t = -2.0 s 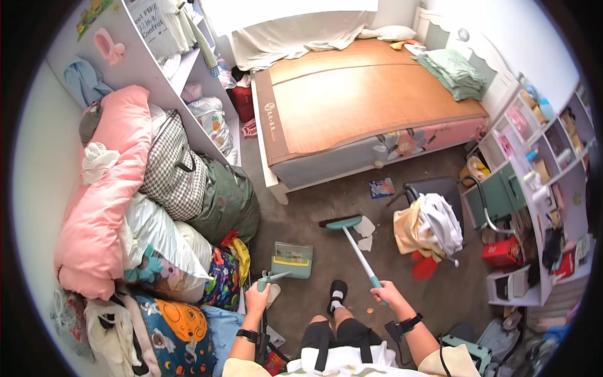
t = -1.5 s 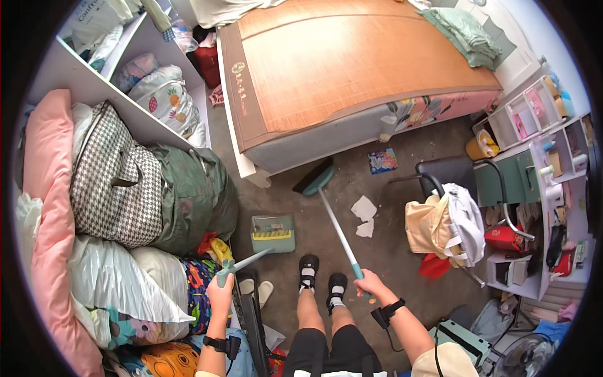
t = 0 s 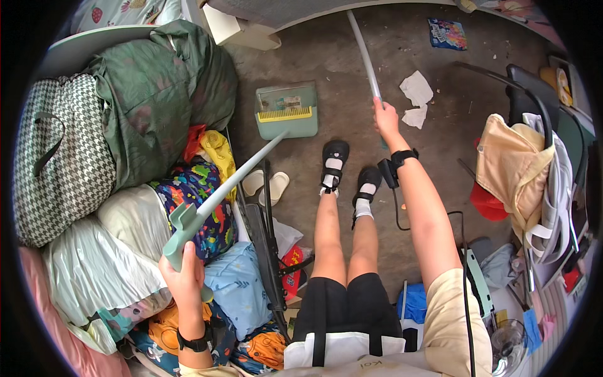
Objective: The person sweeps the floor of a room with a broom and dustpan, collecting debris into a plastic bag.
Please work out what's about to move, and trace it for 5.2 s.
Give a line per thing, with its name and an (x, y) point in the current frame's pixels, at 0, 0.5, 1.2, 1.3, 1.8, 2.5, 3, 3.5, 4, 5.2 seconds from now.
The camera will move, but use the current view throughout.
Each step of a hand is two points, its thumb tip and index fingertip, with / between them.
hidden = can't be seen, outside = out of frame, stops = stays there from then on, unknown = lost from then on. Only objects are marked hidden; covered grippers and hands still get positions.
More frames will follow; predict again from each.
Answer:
teal broom with grey handle: (363, 47) (385, 124) (356, 98) (333, 87) (357, 101) (416, 205) (301, 162) (283, 138) (374, 199) (333, 183)
green long-handled dustpan: (286, 112) (284, 126) (286, 132) (284, 129) (265, 139) (249, 210) (257, 238) (254, 243) (263, 255) (263, 249)
left hand: (188, 242)/(192, 246) (192, 231)/(195, 236) (183, 227)/(187, 229) (181, 228)/(184, 230) (181, 225)/(185, 229) (247, 292)/(244, 291) (265, 296)/(259, 292) (249, 281)/(244, 276) (237, 277)/(234, 270) (230, 269)/(228, 261)
right hand: (376, 99)/(376, 109) (414, 226)/(414, 229) (380, 202)/(381, 204) (365, 182)/(367, 186) (400, 188)/(404, 190) (445, 282)/(451, 281) (392, 229)/(407, 225) (344, 189)/(357, 186) (399, 262)/(406, 261) (374, 245)/(380, 238)

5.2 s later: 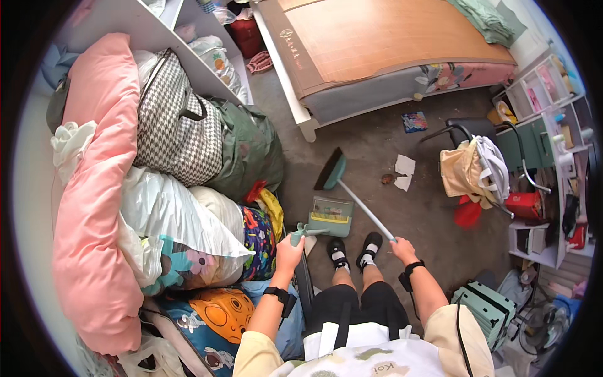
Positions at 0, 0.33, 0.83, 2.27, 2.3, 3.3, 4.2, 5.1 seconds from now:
teal broom with grey handle: (360, 204) (409, 230) (416, 233) (404, 152) (404, 155) (410, 177) (422, 117) (413, 134)
green long-handled dustpan: (331, 217) (333, 220) (330, 224) (369, 123) (367, 124) (357, 116) (405, 97) (388, 103)
blue printed packet: (415, 122) (415, 122) (415, 122) (415, 122) (415, 122) (415, 122) (415, 122) (427, 125)
left hand: (303, 237)/(300, 236) (301, 234)/(297, 233) (307, 232)/(303, 232) (317, 129)/(313, 130) (313, 130)/(310, 131) (331, 136)/(325, 138) (371, 85)/(364, 84) (349, 90)/(343, 92)
right hand: (392, 241)/(394, 240) (427, 272)/(430, 271) (433, 285)/(435, 284) (413, 201)/(414, 202) (413, 206)/(414, 207) (412, 239)/(415, 239) (425, 140)/(426, 144) (398, 160)/(394, 165)

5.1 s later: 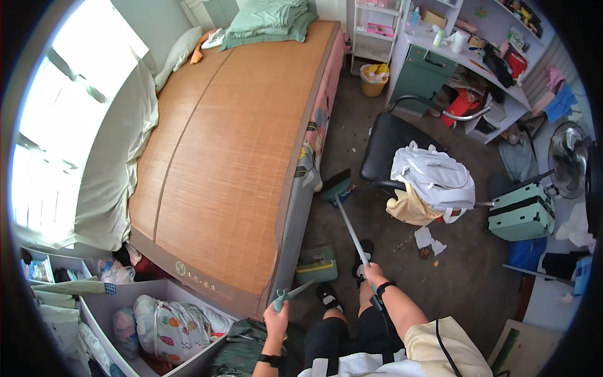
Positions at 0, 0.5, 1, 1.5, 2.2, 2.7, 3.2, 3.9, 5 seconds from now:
teal broom with grey handle: (350, 227) (383, 275) (414, 285) (344, 260) (410, 279) (391, 271) (362, 193) (354, 93) (353, 107)
green long-handled dustpan: (317, 265) (315, 281) (313, 284) (310, 282) (311, 281) (308, 272) (313, 240) (321, 162) (321, 162)
blue printed packet: (345, 193) (373, 244) (416, 266) (416, 266) (416, 266) (416, 266) hidden hidden hidden
left hand: (286, 302)/(284, 305) (300, 303)/(297, 304) (305, 300)/(300, 302) (301, 307)/(295, 308) (294, 308)/(288, 309) (295, 289)/(287, 290) (296, 259)/(289, 261) (298, 217)/(294, 220) (292, 219)/(286, 226)
right hand: (365, 264)/(366, 267) (407, 310)/(410, 311) (436, 325)/(439, 323) (378, 293)/(381, 293) (423, 312)/(427, 313) (423, 310)/(427, 309) (392, 230)/(396, 232) (368, 116)/(370, 120) (363, 124)/(362, 128)

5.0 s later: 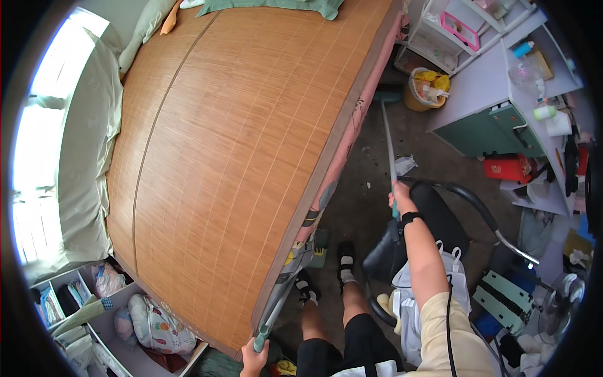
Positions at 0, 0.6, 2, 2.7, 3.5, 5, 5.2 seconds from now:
teal broom with grey handle: (390, 146) (362, 228) (380, 206) (417, 181) (365, 217) (378, 176) (375, 162)
green long-handled dustpan: (319, 249) (306, 271) (317, 263) (314, 262) (310, 274) (315, 268) (317, 262)
right hand: (394, 179)/(391, 184) (355, 277)/(352, 279) (369, 243)/(363, 252) (406, 208)/(401, 215) (350, 252)/(345, 260) (368, 220)/(365, 222) (367, 196)/(365, 197)

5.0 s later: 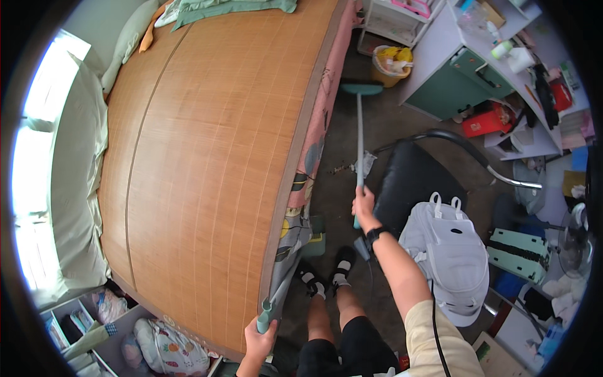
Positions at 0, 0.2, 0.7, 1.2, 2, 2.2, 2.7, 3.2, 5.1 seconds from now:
teal broom with grey handle: (360, 141) (354, 131) (344, 167) (340, 218) (343, 195) (353, 193) (346, 237) (341, 269) (337, 282)
green long-handled dustpan: (315, 238) (315, 233) (321, 232) (322, 257) (317, 264) (317, 260) (310, 273) (302, 286) (317, 290)
crumpled white wrapper: (366, 164) (366, 164) (366, 164) (366, 164) (366, 164) (366, 164) (363, 192) (357, 218) hidden
left hand: (274, 322)/(271, 326) (276, 327)/(272, 332) (273, 324)/(270, 331) (277, 316)/(275, 321) (283, 311)/(280, 312) (277, 308)/(274, 310) (280, 299)/(278, 301) (284, 296)/(280, 297) (293, 299)/(284, 292)
right hand: (359, 186)/(356, 189) (353, 165)/(352, 167) (359, 210)/(364, 206) (366, 275)/(369, 273) (361, 252)/(364, 252) (358, 237)/(358, 242) (343, 277)/(340, 283) (344, 307)/(342, 313) (344, 325)/(351, 311)

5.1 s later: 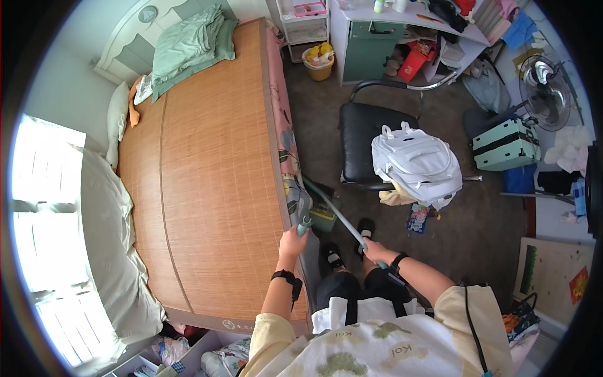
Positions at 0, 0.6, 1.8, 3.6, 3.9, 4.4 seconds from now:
teal broom with grey handle: (342, 218) (367, 223) (384, 245) (354, 232) (393, 237) (431, 245)
green long-handled dustpan: (322, 217) (326, 219) (332, 237) (355, 280) (361, 282) (365, 286)
left hand: (308, 229)/(301, 230) (319, 250)/(312, 249) (328, 254)/(321, 256) (363, 316)/(359, 320) (363, 312)/(358, 314) (362, 310)/(357, 311)
right hand: (364, 250)/(365, 238) (395, 266)/(396, 251) (414, 276)/(412, 264) (391, 240)/(395, 238) (427, 251)/(431, 249) (454, 268)/(457, 270)

